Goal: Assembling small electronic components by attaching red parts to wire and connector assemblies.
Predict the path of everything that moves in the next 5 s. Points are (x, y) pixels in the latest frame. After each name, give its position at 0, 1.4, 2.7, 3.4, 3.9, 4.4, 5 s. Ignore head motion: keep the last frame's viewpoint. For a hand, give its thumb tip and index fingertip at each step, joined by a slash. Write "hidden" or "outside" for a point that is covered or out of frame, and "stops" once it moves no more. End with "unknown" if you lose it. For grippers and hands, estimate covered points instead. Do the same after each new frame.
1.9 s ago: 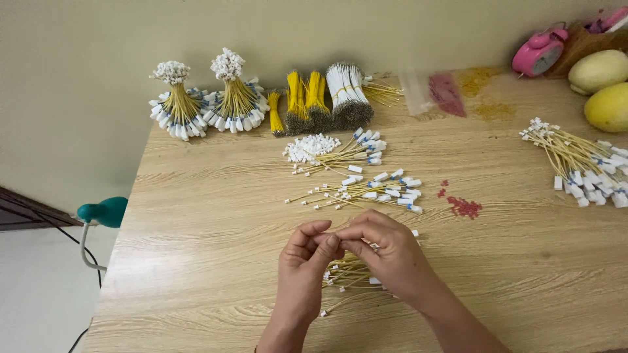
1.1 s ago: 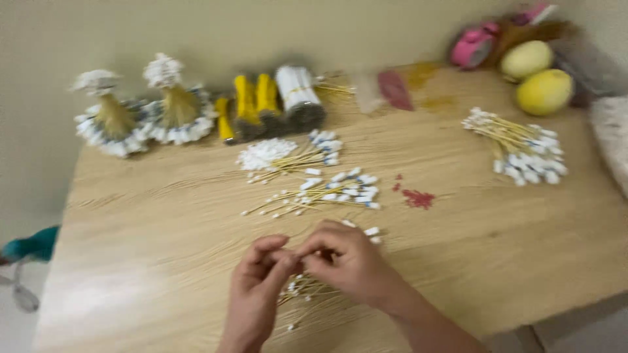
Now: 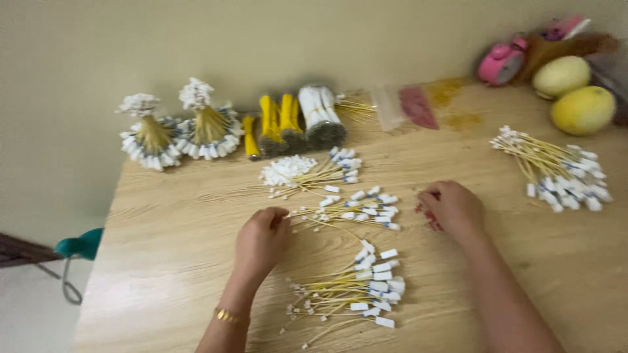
yellow wire with white connectors: hidden (320, 226) (316, 265) (322, 276) hidden hidden hidden
left hand: (285, 220)/(283, 214) (292, 240)/(294, 227) (305, 267)/(301, 252) (297, 284)/(295, 267) (278, 277)/(278, 269) (292, 225)/(293, 218) (300, 222)/(299, 220)
right hand: (418, 195)/(420, 204) (331, 249)/(328, 240) (315, 273)/(309, 265) (321, 265)/(318, 262) (403, 188)/(406, 192) (403, 190)/(408, 193) (402, 189)/(407, 187)

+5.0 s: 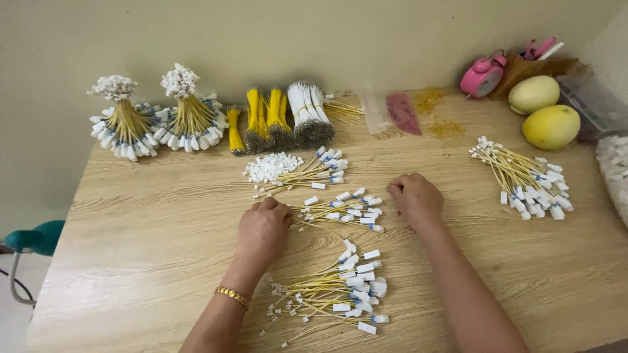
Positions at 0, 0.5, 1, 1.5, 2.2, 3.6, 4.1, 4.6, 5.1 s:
yellow wire with white connectors: hidden (310, 226) (297, 256) (298, 266) (302, 272) hidden hidden hidden hidden
yellow wire with white connectors: hidden hidden hidden hidden hidden (286, 207) (278, 209) (240, 189) (258, 221)
left hand: (290, 217)/(288, 214) (282, 235)/(282, 233) (278, 261)/(278, 248) (287, 271)/(284, 254) (287, 276)/(284, 253) (256, 222)/(249, 218) (245, 221)/(244, 218) (224, 200)/(221, 201) (202, 234)/(201, 227)
right hand: (389, 188)/(394, 186) (373, 206)/(369, 210) (306, 263)/(299, 255) (298, 273)/(294, 267) (305, 275)/(296, 271) (403, 196)/(402, 197) (413, 205)/(409, 200) stops

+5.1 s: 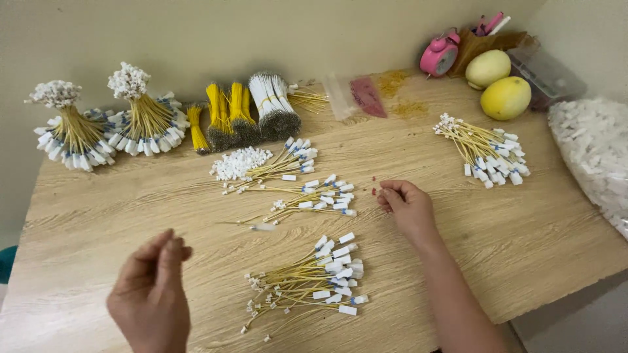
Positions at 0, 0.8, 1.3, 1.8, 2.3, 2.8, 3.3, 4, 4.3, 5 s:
bunch of yellow wires with white connectors: (308, 279) (308, 279) (308, 279) (308, 279) (308, 279) (308, 279) (308, 279) (308, 279) (308, 279) (309, 294)
yellow wire with white connectors: (230, 225) (287, 266) (280, 255) (281, 262) (279, 269) (282, 273) (285, 273) (289, 260) (274, 251) (262, 253)
left hand: (171, 245)/(169, 238) (266, 264)/(268, 255) (264, 265)/(270, 255) (263, 270)/(268, 259) (263, 273)/(256, 255) (268, 278)/(260, 257) (270, 281)/(263, 258) (256, 275)/(251, 258) (239, 273)/(234, 259) (224, 277)/(220, 265)
right hand: (386, 191)/(382, 186) (309, 246)/(303, 246) (291, 260)/(285, 253) (292, 262)/(286, 255) (279, 277)/(271, 271) (276, 280)/(270, 274) (278, 280)/(277, 275) (296, 261)/(290, 256) (322, 239)/(319, 234) (318, 296)/(320, 285)

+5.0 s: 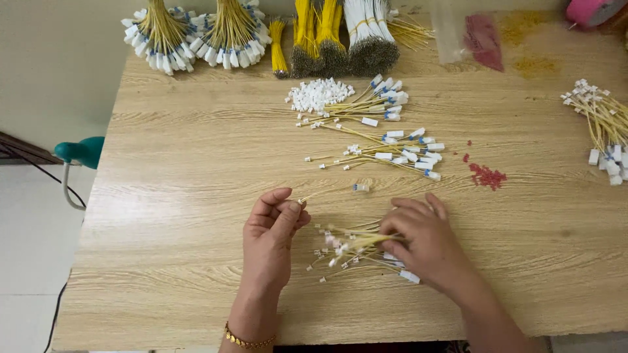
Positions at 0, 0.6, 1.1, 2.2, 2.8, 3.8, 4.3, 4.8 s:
bunch of yellow wires with white connectors: (375, 243) (385, 242) (403, 231) (382, 262) stops
yellow wire with white connectors: (332, 191) (336, 192) (335, 191) (351, 200) (355, 211) (356, 221) (358, 228) (363, 245)
left hand: (292, 206)/(288, 193) (297, 206)/(292, 194) (295, 205)/(291, 192) (318, 211)/(313, 200) (329, 218)/(327, 205) (340, 227)/(336, 209) (344, 231)/(340, 209) (347, 249)/(343, 223)
right hand: (379, 248)/(384, 238) (381, 252)/(375, 232) (409, 238)/(412, 232) (344, 240)/(349, 233) (364, 230)/(366, 228) (356, 229)/(353, 220) (356, 233)/(353, 227) (366, 251)/(360, 247)

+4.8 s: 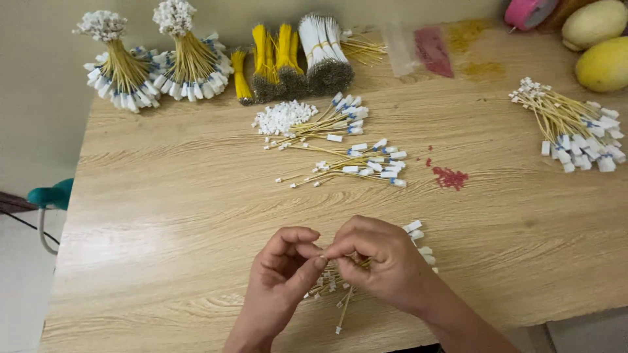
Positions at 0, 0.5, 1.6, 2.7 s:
yellow wire with white connectors: (336, 257) (339, 240) (356, 239) hidden
yellow wire with white connectors: (309, 175) (326, 172) (331, 177) (324, 223)
left hand: (321, 263)/(316, 238) (304, 187)/(302, 178) (304, 195)/(304, 187) (310, 225)/(307, 212)
right hand: (336, 263)/(329, 260) (339, 237)/(332, 226) (422, 157)/(427, 157) (337, 229)/(330, 219)

